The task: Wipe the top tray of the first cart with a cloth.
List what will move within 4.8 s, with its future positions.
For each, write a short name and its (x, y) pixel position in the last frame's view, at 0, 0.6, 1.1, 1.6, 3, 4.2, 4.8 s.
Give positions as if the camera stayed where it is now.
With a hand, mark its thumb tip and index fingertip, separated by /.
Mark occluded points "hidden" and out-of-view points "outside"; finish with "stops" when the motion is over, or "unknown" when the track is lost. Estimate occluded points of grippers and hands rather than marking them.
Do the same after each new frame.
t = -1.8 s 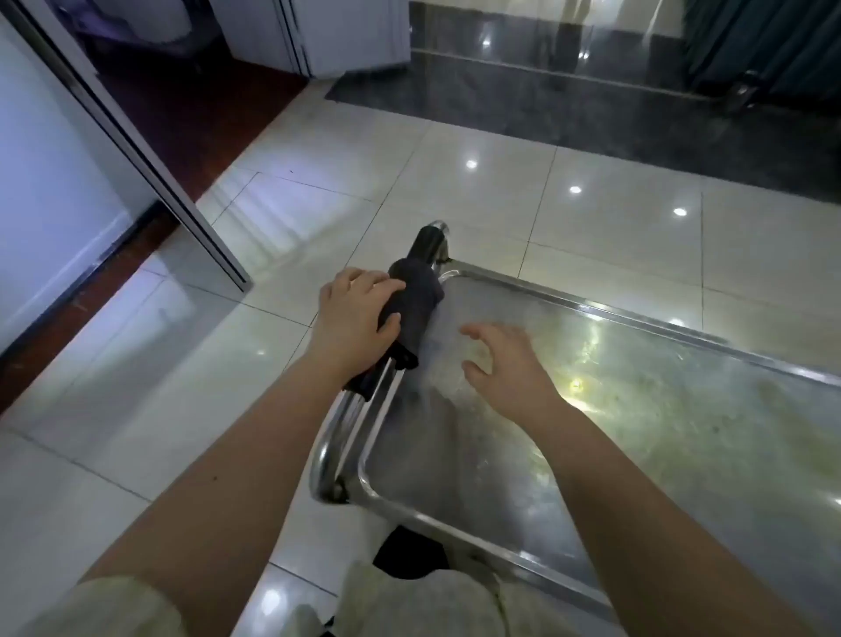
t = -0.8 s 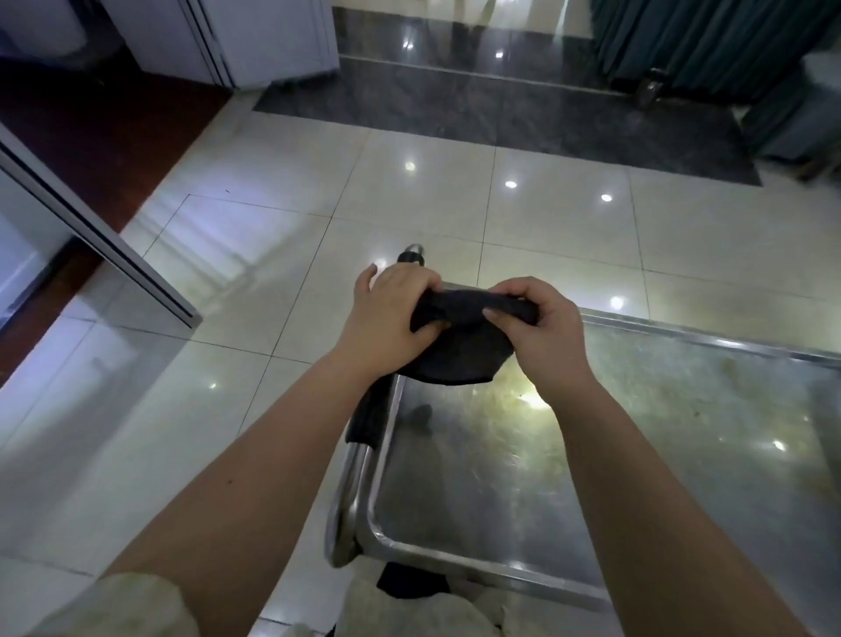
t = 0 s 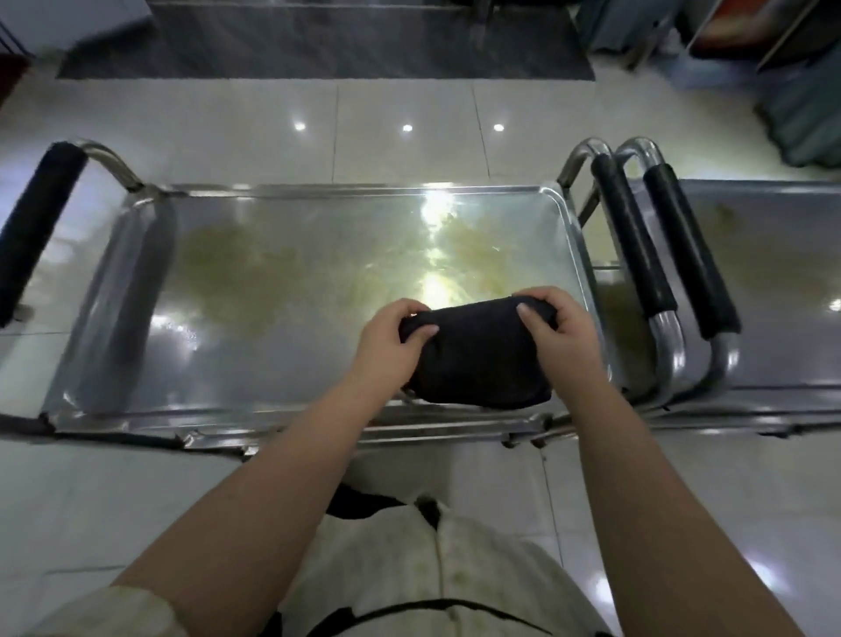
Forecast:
dark gray and yellow cloth: (478, 352) (511, 364) (515, 363) (493, 263) (491, 290) (540, 245) (545, 271)
left hand: (431, 329)/(432, 322) (424, 354)/(424, 317) (432, 278)/(428, 251) (427, 272)/(425, 249) (410, 258)/(402, 234) (397, 263)/(396, 238) (384, 265)/(379, 243)
right hand: (522, 309)/(514, 302) (486, 368)/(495, 332) (480, 359)/(502, 326) (458, 259)/(472, 230) (458, 294)/(464, 263) (511, 240)/(527, 219) (514, 268)/(532, 245)

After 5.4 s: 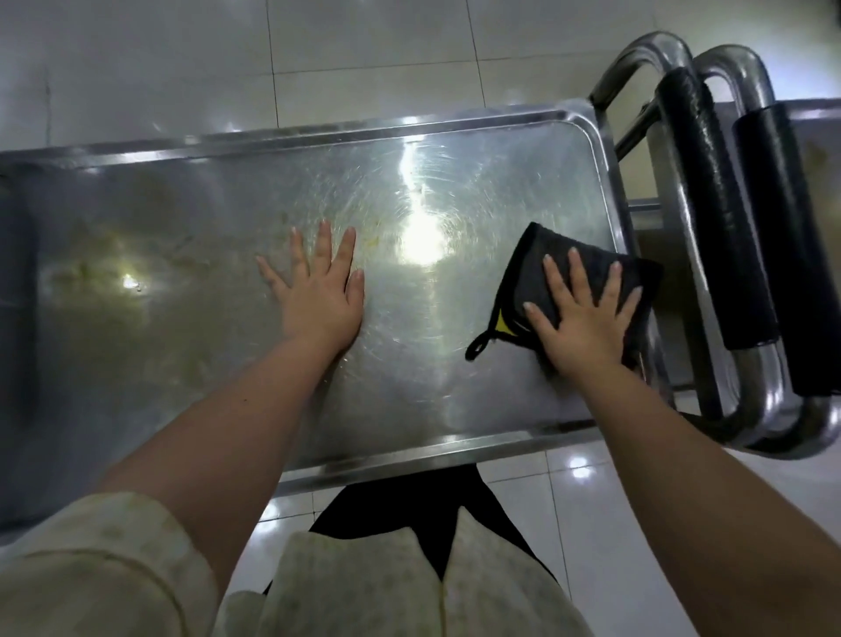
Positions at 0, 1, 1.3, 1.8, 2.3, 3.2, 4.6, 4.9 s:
dark gray and yellow cloth: (576, 297) (500, 376) (527, 386) (395, 407) (346, 206) (354, 334) (250, 200) (417, 200)
left hand: (354, 269)/(345, 230) (355, 272)/(345, 233) (358, 272)/(348, 231) (260, 266)/(239, 221) (256, 268)/(239, 221) (256, 264)/(238, 218) (168, 286)/(152, 243) (174, 286)/(158, 243)
right hand: (531, 301)/(555, 256) (461, 404)/(464, 347) (480, 406)/(492, 347) (361, 446)/(352, 396) (309, 228)/(313, 182) (320, 366)/(314, 310) (207, 222)/(214, 175) (377, 207)/(406, 169)

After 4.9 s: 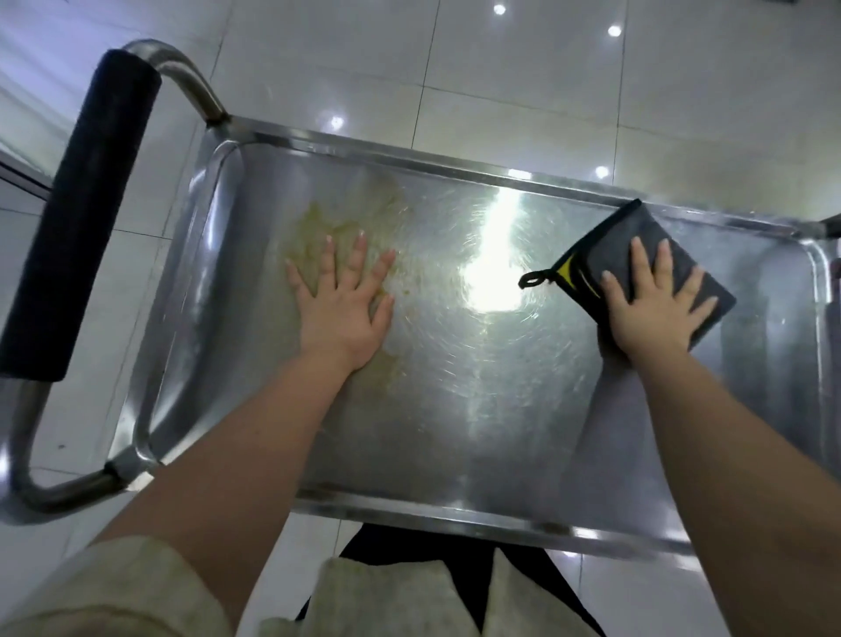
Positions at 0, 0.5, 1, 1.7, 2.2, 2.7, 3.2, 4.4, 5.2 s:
dark gray and yellow cloth: (643, 278) (545, 283) (467, 369) (448, 415) (518, 446) (652, 471) (496, 463) (418, 388) (384, 300)
left hand: (388, 293)/(386, 247) (385, 291)/(384, 248) (385, 292)/(386, 247) (383, 292)/(383, 246) (409, 340)/(414, 299) (409, 350)/(412, 308) (404, 350)/(406, 307) (379, 336)/(385, 294) (443, 314)/(432, 261)
right hand: (602, 273)/(631, 242) (506, 293)/(521, 245) (431, 390)/(436, 333) (413, 440)/(414, 381) (471, 467)/(478, 405) (610, 481)/(619, 425) (461, 492)/(458, 429) (366, 416)/(371, 352) (491, 308)/(500, 269)

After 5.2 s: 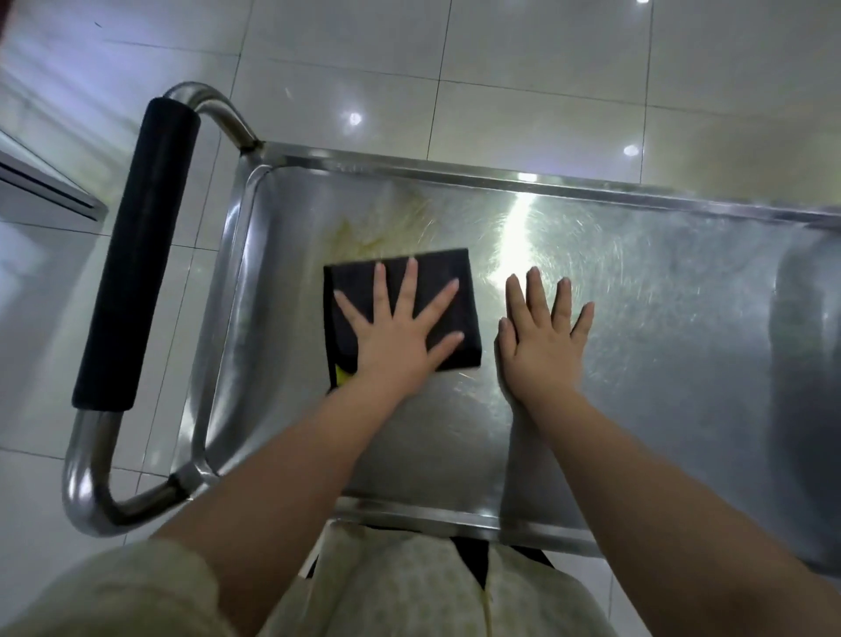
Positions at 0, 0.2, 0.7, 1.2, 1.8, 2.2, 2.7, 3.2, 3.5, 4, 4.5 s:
dark gray and yellow cloth: (401, 317) (421, 225) (383, 390) (346, 329) (345, 360) (303, 220) (327, 409) (353, 204) (353, 205) (408, 269) (389, 394)
left hand: (459, 330)/(447, 277) (478, 241)/(472, 190) (434, 421)/(431, 365) (404, 340)/(378, 282) (401, 384)/(387, 322) (356, 235)/(339, 177) (383, 434)/(369, 372) (409, 219)/(390, 163) (412, 220)/(393, 165) (464, 297)/(452, 235) (449, 417)/(428, 351)
right hand: (508, 320)/(517, 279) (509, 313)/(520, 275) (501, 309)/(506, 271) (445, 272)/(451, 232) (446, 273)/(452, 231) (444, 271)/(453, 230) (446, 274)/(454, 232) (446, 270)/(458, 230) (487, 288)/(507, 244) (487, 289)/(509, 245) (497, 395)/(512, 350)

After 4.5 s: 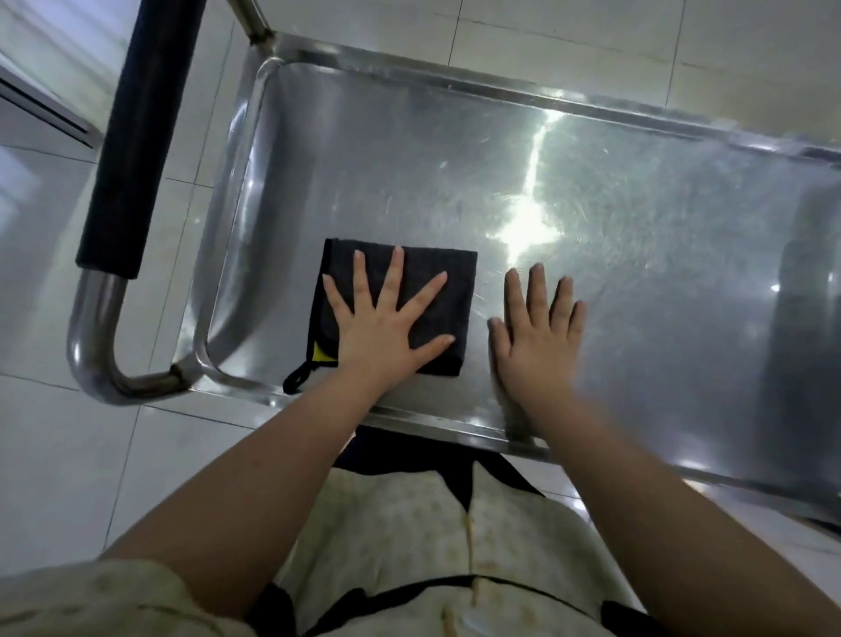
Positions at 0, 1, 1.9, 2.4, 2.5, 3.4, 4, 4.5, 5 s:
dark gray and yellow cloth: (393, 307) (385, 344) (357, 358) (283, 344) (282, 323) (338, 308) (418, 124) (427, 339) (487, 183)
left hand: (450, 333)/(434, 268) (449, 377)/(424, 303) (415, 389)/(390, 316) (348, 366)/(312, 300) (346, 345)/(315, 277) (388, 353)/(381, 281) (474, 160)/(461, 91) (476, 391)/(478, 318) (546, 222)/(529, 153)
right hand: (500, 318)/(518, 275) (501, 330)/(519, 286) (456, 305)/(473, 257) (456, 305)/(473, 259) (456, 306)/(473, 259) (456, 303)/(478, 257) (458, 301)/(477, 252) (554, 272)/(584, 227) (568, 263)/(588, 223)

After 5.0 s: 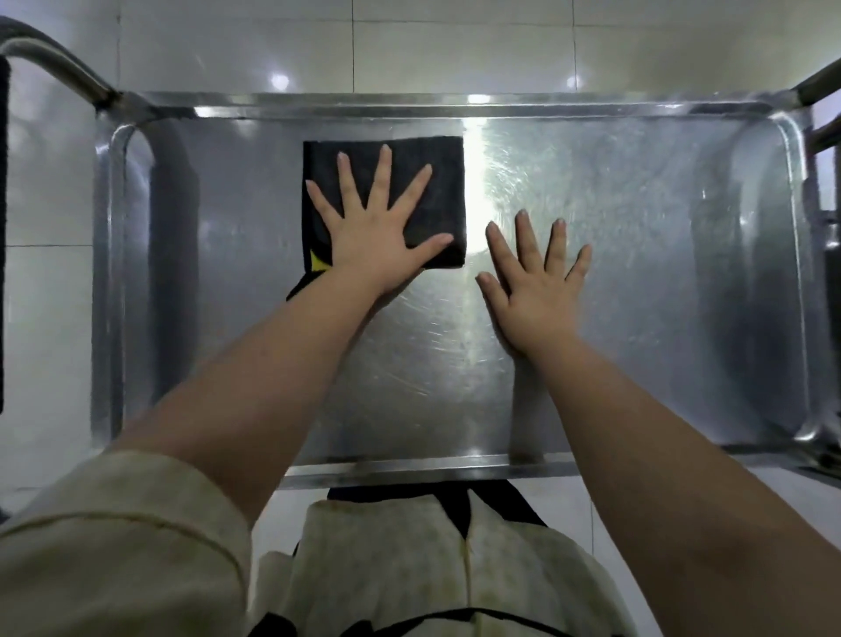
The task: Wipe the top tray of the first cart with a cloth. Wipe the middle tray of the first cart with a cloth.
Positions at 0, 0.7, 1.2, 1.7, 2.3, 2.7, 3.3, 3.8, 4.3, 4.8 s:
dark gray and yellow cloth: (384, 205) (427, 391) (503, 401) (588, 399) (579, 391) (554, 169) (614, 240) (613, 397) (606, 404) (620, 444)
left hand: (452, 233)/(421, 164) (358, 303)/(343, 250) (364, 300)/(353, 252) (374, 296)/(374, 248) (470, 263)/(457, 212) (461, 257)/(450, 204) (467, 260)/(460, 213) (466, 262)/(460, 214) (587, 363)/(568, 338) (564, 413)/(569, 405)
right hand: (486, 269)/(498, 224) (387, 390)/(384, 338) (464, 416)/(457, 356) (548, 413)/(549, 350) (530, 401)/(543, 347) (502, 180)/(519, 130) (567, 241)/(589, 189) (566, 426)/(572, 362) (644, 348)/(640, 342) (705, 419)/(684, 399)

